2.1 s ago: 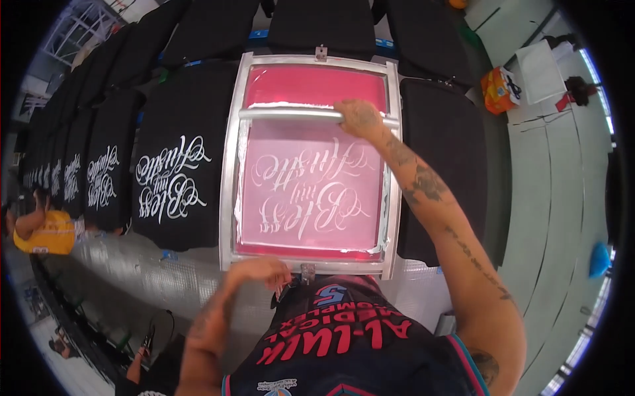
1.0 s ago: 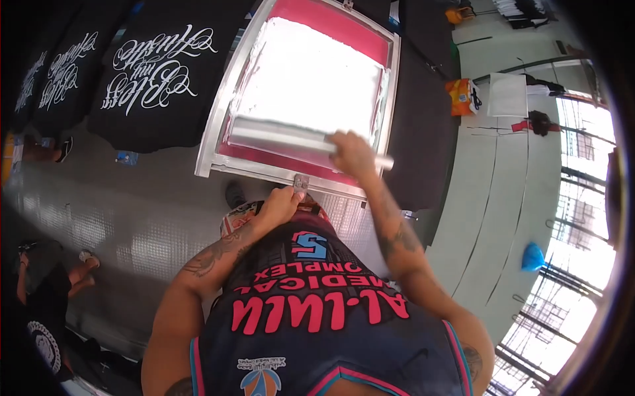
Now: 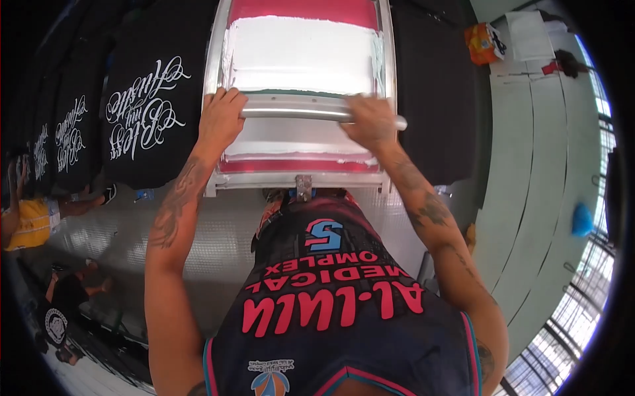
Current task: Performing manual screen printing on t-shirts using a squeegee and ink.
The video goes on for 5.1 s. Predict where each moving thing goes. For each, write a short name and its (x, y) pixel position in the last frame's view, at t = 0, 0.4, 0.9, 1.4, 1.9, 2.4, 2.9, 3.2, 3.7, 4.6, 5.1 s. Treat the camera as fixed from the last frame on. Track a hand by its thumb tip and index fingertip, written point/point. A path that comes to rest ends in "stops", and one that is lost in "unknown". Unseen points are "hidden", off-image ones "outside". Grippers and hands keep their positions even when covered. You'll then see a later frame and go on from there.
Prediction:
aluminum printing screen with pink mesh: (303, 81) (303, 81) (303, 81) (303, 81) (303, 81) (303, 81) (303, 81) (300, 80) (302, 86) (302, 84) (402, 100)
metal-handled squeegee: (310, 107) (300, 170) (308, 43) (304, 170) (311, 77) (312, 2) (310, 25) (303, 10) (306, 58) (399, 93) (465, 126)
left hand: (237, 115)/(246, 97) (233, 178)/(238, 163) (241, 46)/(240, 39) (237, 173)/(237, 163) (241, 77)/(242, 71) (245, 8)/outside (287, 198)/(283, 205) (307, 199)/(303, 209) (308, 199)/(308, 210) (202, 141)/(202, 145) (296, 139)/(290, 148)
right hand: (352, 117)/(350, 107) (368, 175)/(367, 167) (366, 58)/(370, 54) (367, 172)/(370, 164) (372, 88)/(375, 84) (372, 19)/(369, 7) (332, 28)/(333, 15) (333, 17)/(327, 5) (332, 64)/(324, 51) (401, 96)/(398, 94) (469, 134)/(460, 129)

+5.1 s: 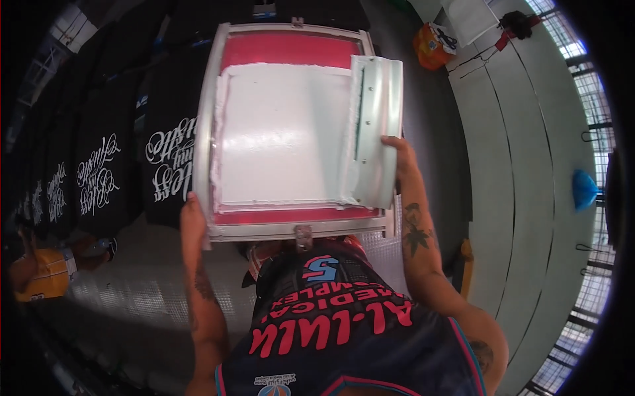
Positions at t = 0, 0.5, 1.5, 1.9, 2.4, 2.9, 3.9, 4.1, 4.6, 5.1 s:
aluminum printing screen with pink mesh: (296, 129) (337, 130) (335, 133) (344, 121) stops
metal-handled squeegee: (377, 132) (404, 124) (417, 120) (337, 86) (368, 173) (362, 192) (364, 197) (346, 108) (364, 197) (354, 136)
left hand: (190, 194)/(199, 202) (246, 181)/(247, 194) (258, 184)/(262, 194) (264, 145)/(253, 142) (299, 187)/(307, 171) (297, 200)/(301, 190) (301, 206)/(304, 197) (290, 111)/(288, 105) (304, 210)/(307, 201) (294, 142)/(295, 136)
right hand: (382, 138)/(376, 137) (414, 126)/(408, 126) (423, 128)/(416, 127) (366, 77)/(361, 66) (420, 173)/(419, 165) (413, 188)/(412, 183) (412, 192)/(413, 186) (394, 111)/(396, 108) (412, 195)/(412, 189) (401, 139)/(403, 136)

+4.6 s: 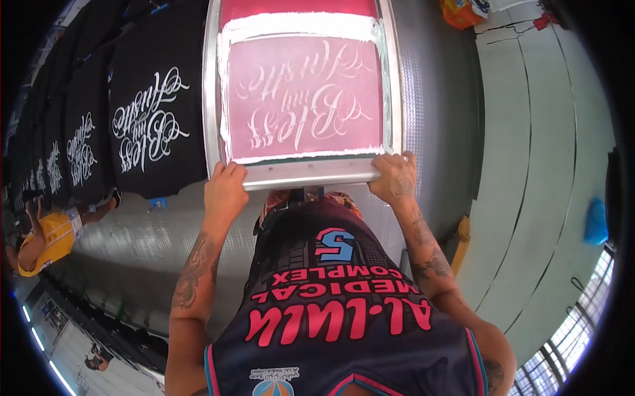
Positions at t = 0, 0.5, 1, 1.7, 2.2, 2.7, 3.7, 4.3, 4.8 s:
metal-handled squeegee: (310, 171) (308, 98) (307, 3) (290, 5) (304, 62) (308, 133) (306, 171) (305, 47) (308, 170)
left hand: (241, 181)/(243, 173) (238, 106)/(241, 99) (241, 12)/(238, 2) (316, 200)/(314, 210) (319, 189)/(322, 204) (322, 190)/(318, 203) (238, 184)/(243, 170) (237, 52)/(236, 48) (242, 179)/(243, 172)
right hand: (376, 173)/(377, 166) (373, 102)/(376, 99) (371, 13)/outside (323, 9)/outside (329, 66)/(324, 52) (337, 138)/(331, 127) (374, 170)/(376, 162) (360, 54)/(370, 50) (374, 169)/(374, 162)

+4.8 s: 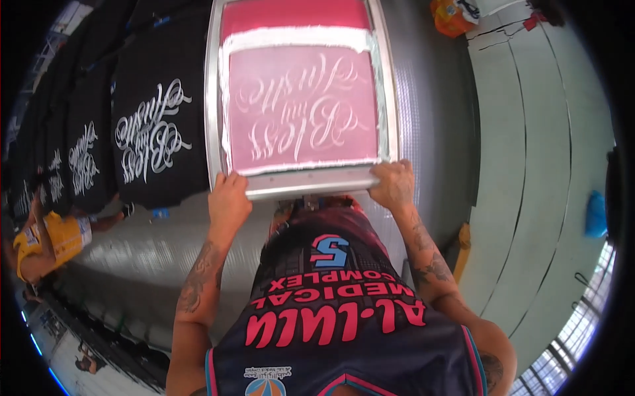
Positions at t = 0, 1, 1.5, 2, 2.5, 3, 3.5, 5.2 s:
aluminum printing screen with pink mesh: (301, 89) (301, 89) (295, 95) (299, 99) (296, 93) (291, 98) (359, 52) outside
metal-handled squeegee: (310, 182) (297, 13) (300, 33) (301, 35) (310, 186) (386, 91) (453, 67) outside
left hand: (244, 192)/(244, 184) (232, 30)/(228, 19) (316, 226)/(315, 235) (320, 209)/(322, 217) (325, 205)/(320, 221) (210, 161)/(203, 161) (266, 133)/(274, 145) outside
right hand: (375, 181)/(375, 173) (355, 20)/(353, 7) (321, 34)/(314, 24) (325, 38)/(315, 24) (339, 190)/(326, 181) (390, 96)/(392, 95) (461, 83)/(454, 77) outside

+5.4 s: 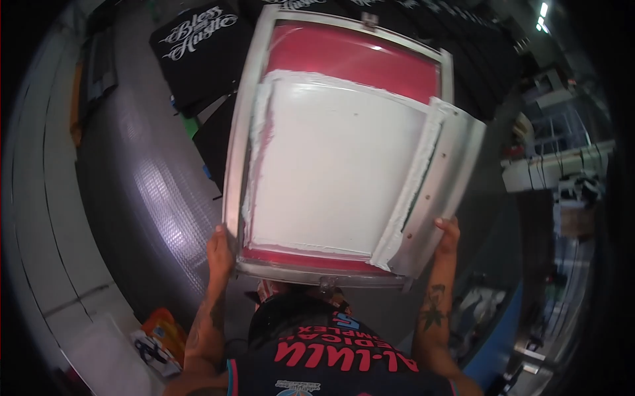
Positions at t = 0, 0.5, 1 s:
aluminum printing screen with pink mesh: (339, 153) (308, 201) (311, 209)
metal-handled squeegee: (437, 190) (380, 165) (373, 163)
left hand: (227, 230)/(238, 247) (246, 306)/(260, 305) (237, 293)/(250, 295)
right hand: (441, 224)/(436, 207) (402, 179)/(387, 162) (386, 165)/(379, 164)

